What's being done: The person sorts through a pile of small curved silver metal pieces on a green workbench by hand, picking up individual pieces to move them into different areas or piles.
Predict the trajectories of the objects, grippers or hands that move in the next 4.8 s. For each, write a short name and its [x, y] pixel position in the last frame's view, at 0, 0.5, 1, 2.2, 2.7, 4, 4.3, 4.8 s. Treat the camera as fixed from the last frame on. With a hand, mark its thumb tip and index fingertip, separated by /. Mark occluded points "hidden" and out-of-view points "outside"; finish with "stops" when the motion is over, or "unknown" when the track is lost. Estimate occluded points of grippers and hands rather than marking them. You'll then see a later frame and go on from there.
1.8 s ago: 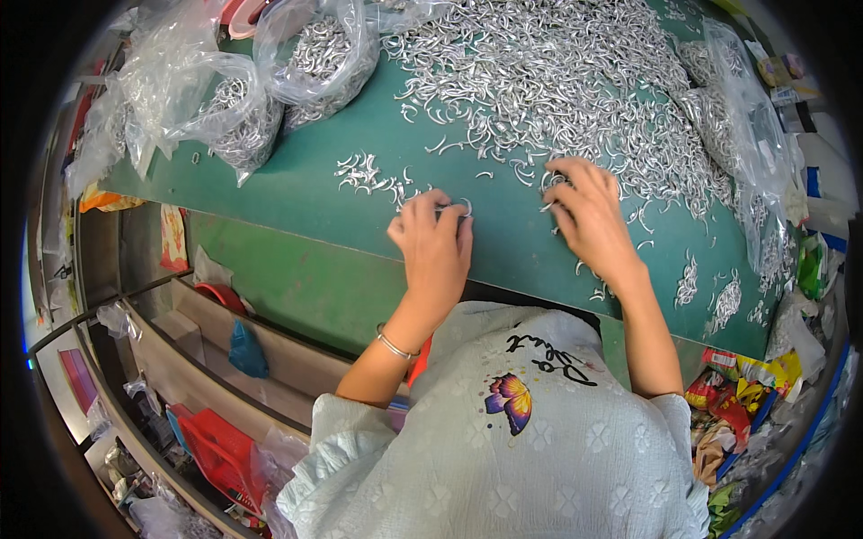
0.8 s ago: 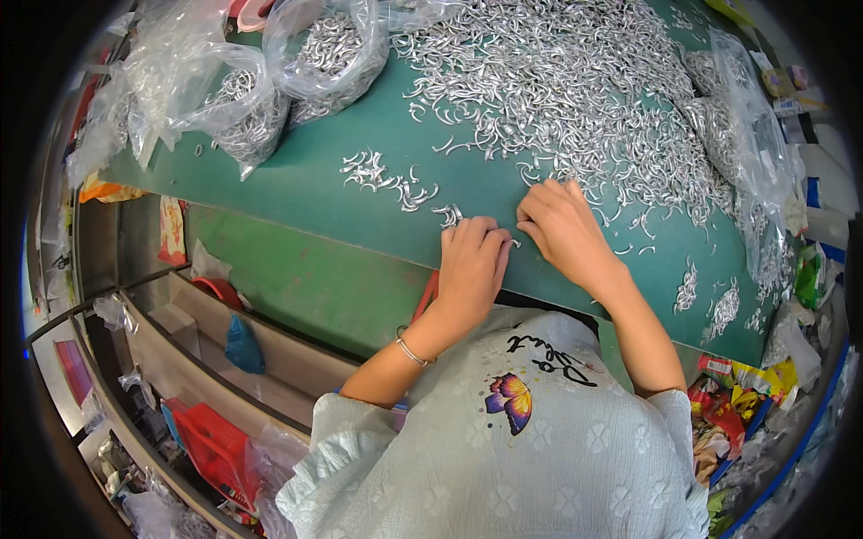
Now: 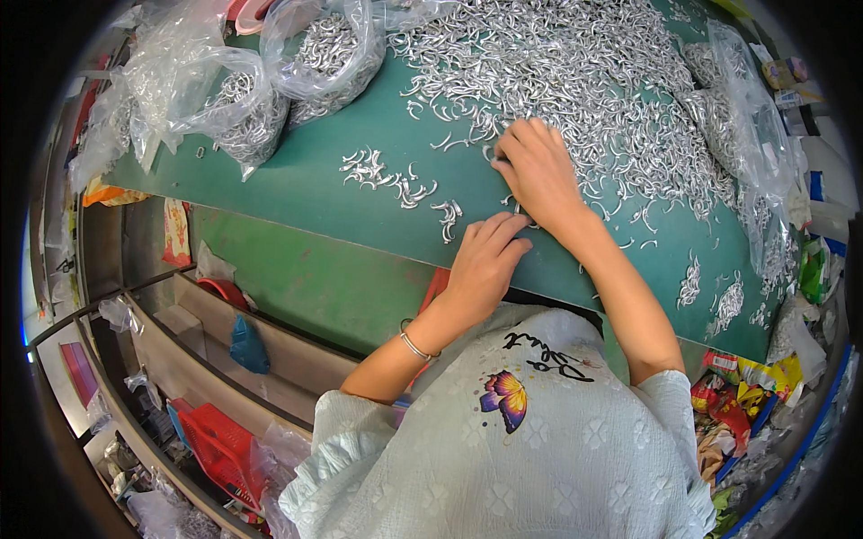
small curved silver metal piece: [494, 159] [532, 202] [531, 215] hidden hidden hidden hidden hidden
right hand: [499, 163]/[503, 154] [538, 209]/[537, 198] [538, 227]/[535, 215] [536, 189]/[539, 177] [499, 195]/[505, 189] [485, 201]/[483, 189] [514, 163]/[510, 139] [592, 196]/[595, 172]

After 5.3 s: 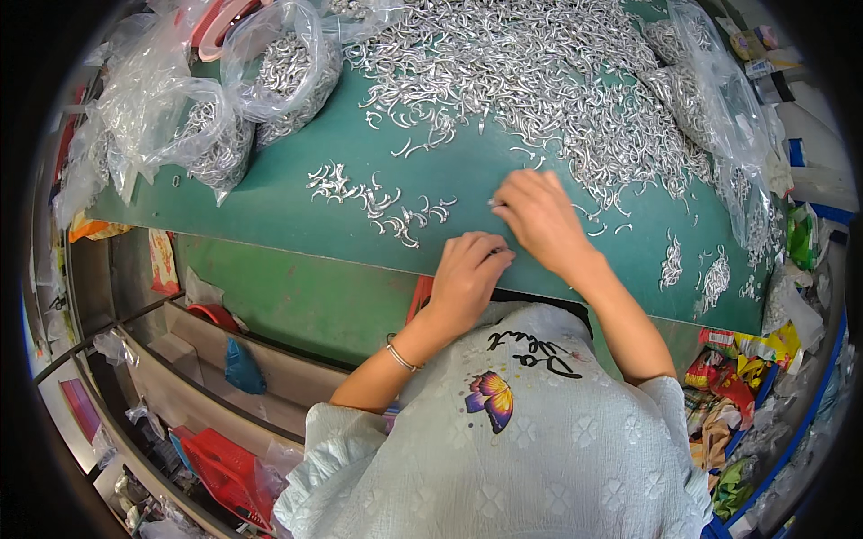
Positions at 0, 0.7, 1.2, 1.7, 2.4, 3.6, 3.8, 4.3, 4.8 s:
small curved silver metal piece: [494, 202] [521, 223] [541, 240] [540, 239] [540, 239] hidden hidden hidden hidden
bunch of curved silver metal pieces: hidden hidden hidden hidden [585, 270] [671, 267] [683, 258] [690, 269] [690, 269]
left hand: [502, 267]/[508, 253] [511, 257]/[514, 243] [525, 259]/[540, 239] [512, 267]/[524, 245] [419, 227]/[418, 216] [541, 245]/[569, 220] [578, 249]/[608, 229] [554, 184]/[570, 172] [540, 159]/[554, 145]
right hand: [497, 211]/[501, 204] [557, 253]/[557, 243] [560, 265]/[563, 254] [556, 261]/[558, 256] [602, 257]/[604, 240] [602, 256]/[615, 254] [645, 250]/[658, 250] [578, 201]/[596, 166] [638, 194]/[639, 181]

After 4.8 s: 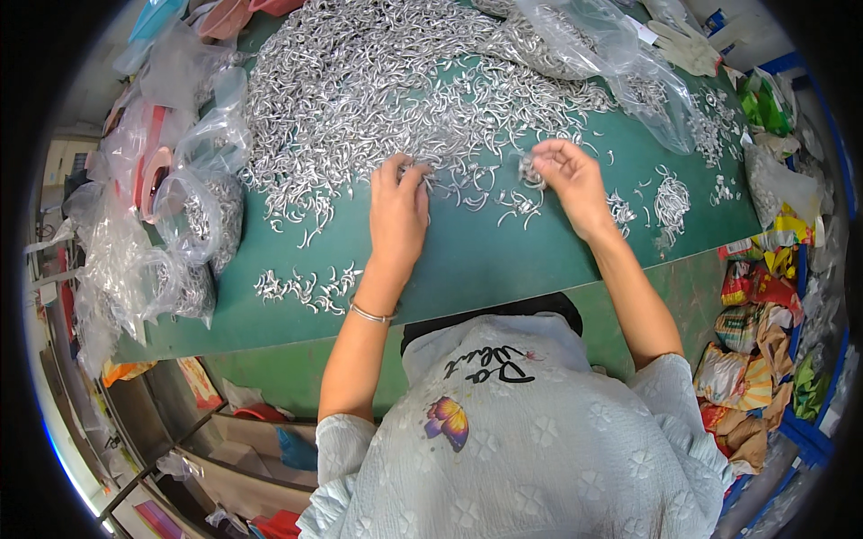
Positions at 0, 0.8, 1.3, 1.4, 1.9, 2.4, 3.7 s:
small curved silver metal piece: hidden hidden [534, 203] [526, 211] [513, 215] [483, 247] hidden
left hand: [421, 186]/[424, 168] [442, 233]/[446, 208] [480, 269]/[483, 248] [477, 268]/[480, 246] [484, 269]/[482, 240] [468, 265]/[467, 231] [472, 268]/[486, 255]
right hand: [532, 165]/[528, 152] [494, 240]/[494, 232] [533, 207]/[537, 202] [527, 216]/[530, 211] [514, 221]/[515, 204] [488, 256]/[492, 241] [552, 184]/[554, 173]

